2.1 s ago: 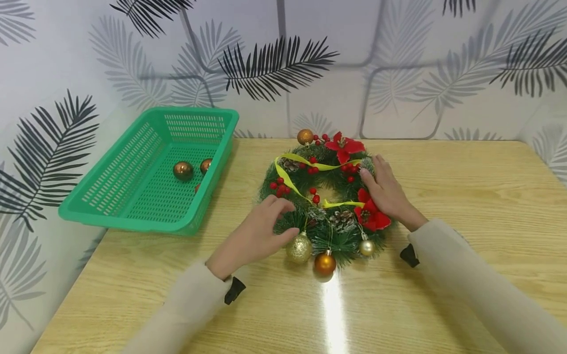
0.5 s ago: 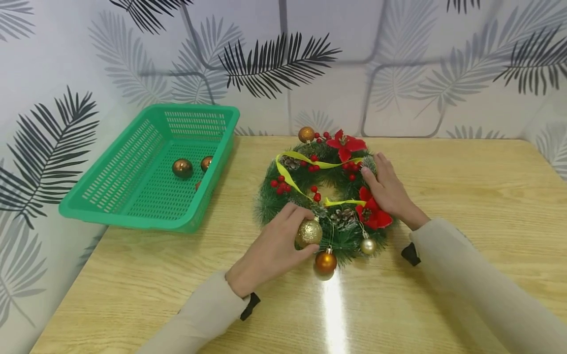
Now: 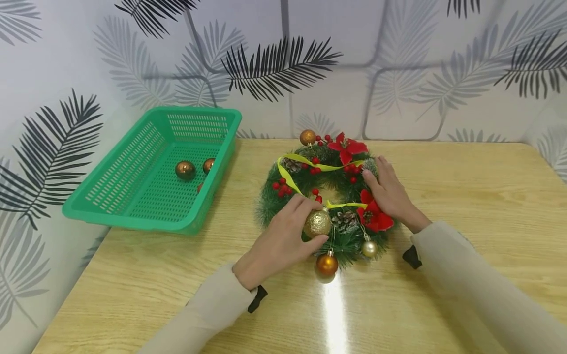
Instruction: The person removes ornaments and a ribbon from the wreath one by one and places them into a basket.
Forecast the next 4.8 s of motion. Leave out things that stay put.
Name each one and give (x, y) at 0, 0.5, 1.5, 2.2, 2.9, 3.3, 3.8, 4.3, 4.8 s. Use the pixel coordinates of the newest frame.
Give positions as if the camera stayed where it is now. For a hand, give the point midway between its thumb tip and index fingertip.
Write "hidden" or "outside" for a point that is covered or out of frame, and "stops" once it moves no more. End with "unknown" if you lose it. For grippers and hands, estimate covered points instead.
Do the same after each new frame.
large glittery gold ball ornament: (317, 224) (319, 214) (309, 207) (278, 183) (231, 157) (204, 148) (181, 148) (172, 149) (167, 146)
left hand: (323, 220) (325, 209) (315, 203) (286, 182) (243, 157) (217, 149) (197, 148) (188, 148) (182, 144)

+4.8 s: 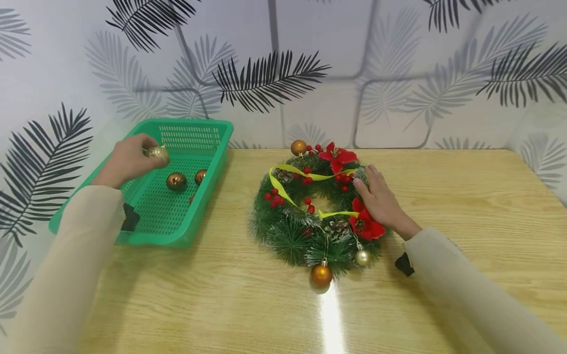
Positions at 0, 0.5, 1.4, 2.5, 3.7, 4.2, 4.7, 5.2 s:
large glittery gold ball ornament: (158, 157) (155, 168) (158, 181) hidden hidden (128, 202) stops
left hand: (173, 155) (170, 166) (171, 173) (187, 149) (235, 146) (257, 160) (271, 173) (293, 203)

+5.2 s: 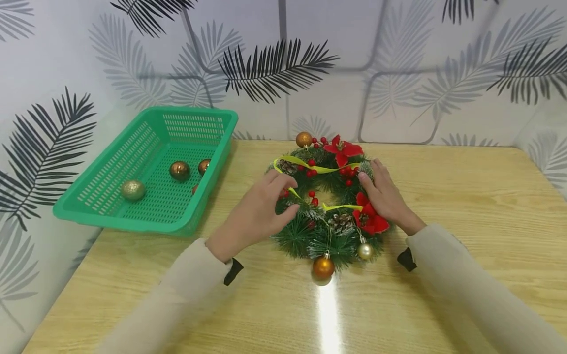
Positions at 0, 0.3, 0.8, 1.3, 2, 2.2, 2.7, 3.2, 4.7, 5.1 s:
orange ball ornament: (323, 266) (323, 266) (323, 266) (324, 266) (322, 264) (321, 264) (319, 258) (311, 244) (306, 215) (289, 198)
left hand: (298, 196) (308, 212) (325, 241) (329, 254) (323, 255) (323, 254) (321, 248) (315, 237) (311, 212) (294, 197)

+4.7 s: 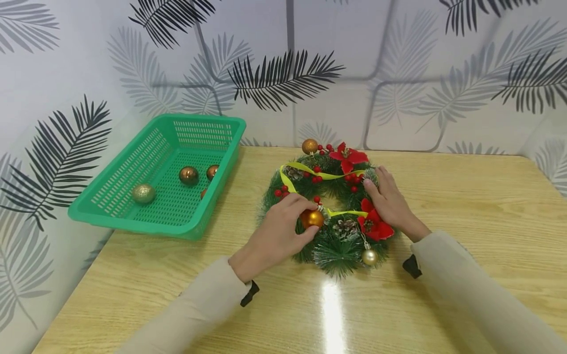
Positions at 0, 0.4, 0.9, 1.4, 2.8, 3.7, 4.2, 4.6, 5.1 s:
orange ball ornament: (312, 219) (295, 202) (266, 180) (241, 163) (189, 148) (180, 147) (176, 148) (174, 155) (178, 162)
left hand: (316, 217) (300, 201) (274, 181) (249, 164) (201, 149) (191, 149) (187, 149) (187, 157) (185, 164)

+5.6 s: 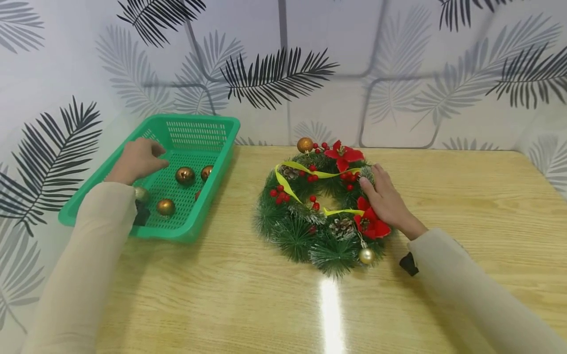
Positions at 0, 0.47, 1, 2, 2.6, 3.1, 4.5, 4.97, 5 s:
left hand: (178, 159) (182, 154) (194, 142) (256, 142) (297, 168) (325, 196) (369, 248) (363, 246) (363, 246)

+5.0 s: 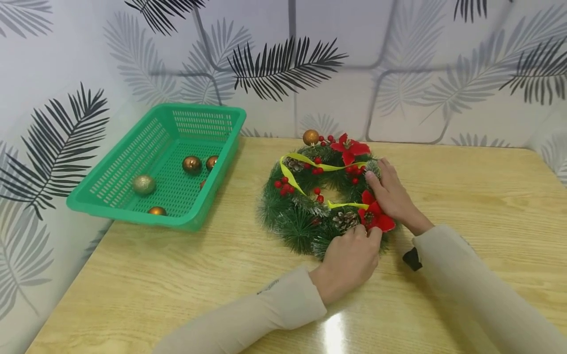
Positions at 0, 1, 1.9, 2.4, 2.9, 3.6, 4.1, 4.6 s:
small pale gold ball ornament: (370, 249) (353, 221) (321, 202) (293, 188) (259, 169) (225, 149) (202, 136) (189, 135)
left hand: (367, 240) (353, 217) (321, 200) (295, 187) (266, 169) (234, 153) (213, 139) (201, 138)

